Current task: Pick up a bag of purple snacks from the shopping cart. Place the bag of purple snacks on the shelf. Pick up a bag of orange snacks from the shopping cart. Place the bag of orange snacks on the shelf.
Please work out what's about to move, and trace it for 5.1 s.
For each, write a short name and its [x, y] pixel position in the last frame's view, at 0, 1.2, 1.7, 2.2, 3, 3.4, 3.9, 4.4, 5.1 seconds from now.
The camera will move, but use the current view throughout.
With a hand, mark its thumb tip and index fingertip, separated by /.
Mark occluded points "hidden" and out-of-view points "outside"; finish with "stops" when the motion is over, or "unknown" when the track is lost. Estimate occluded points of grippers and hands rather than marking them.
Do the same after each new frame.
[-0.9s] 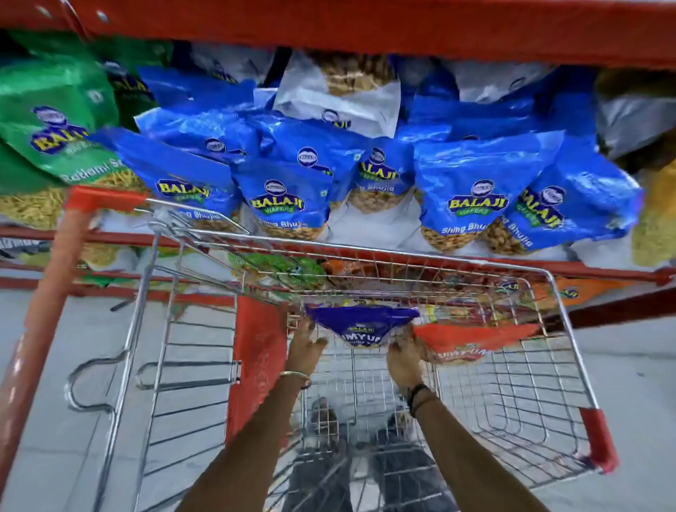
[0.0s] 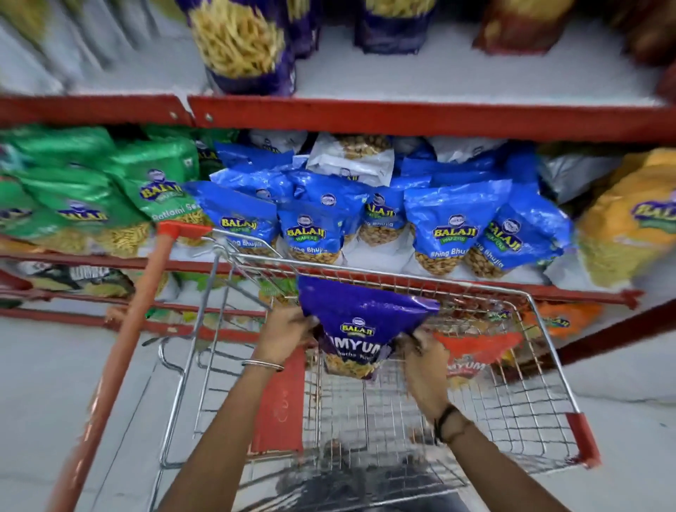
purple Numyums snack bag: [359, 329] outside outside outside [361, 3] stops
orange Numyums snack bag: [472, 356] [472, 356] [472, 356] [472, 356] [472, 356] [472, 356] [459, 354] [489, 305] outside
left hand: [318, 321]/[320, 324] outside outside outside [384, 193]/[383, 168] [417, 367]/[407, 341] [425, 357]/[427, 353] [431, 296]/[435, 291] outside
right hand: [400, 333]/[394, 342] outside outside outside/[442, 14] [542, 224]/[499, 236] [509, 378]/[508, 366] [499, 356]/[494, 350] [545, 312]/[548, 316] outside

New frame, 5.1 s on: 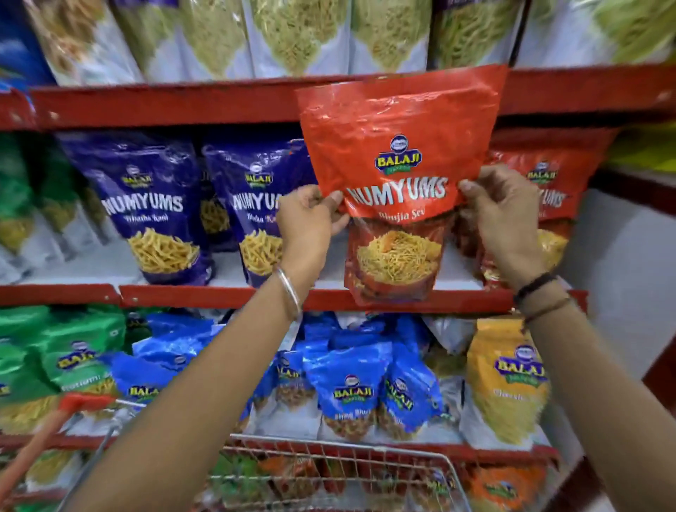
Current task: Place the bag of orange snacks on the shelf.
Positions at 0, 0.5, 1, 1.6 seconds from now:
orange Numyums snack bag: [399, 190] [397, 200] [395, 198] [401, 209]
left hand: [338, 195]/[341, 197] [357, 198]/[358, 198] [356, 217]/[357, 207] [362, 229]/[370, 217]
right hand: [463, 180]/[465, 183] [441, 190]/[439, 188] [443, 207]/[421, 225] [465, 228]/[431, 245]

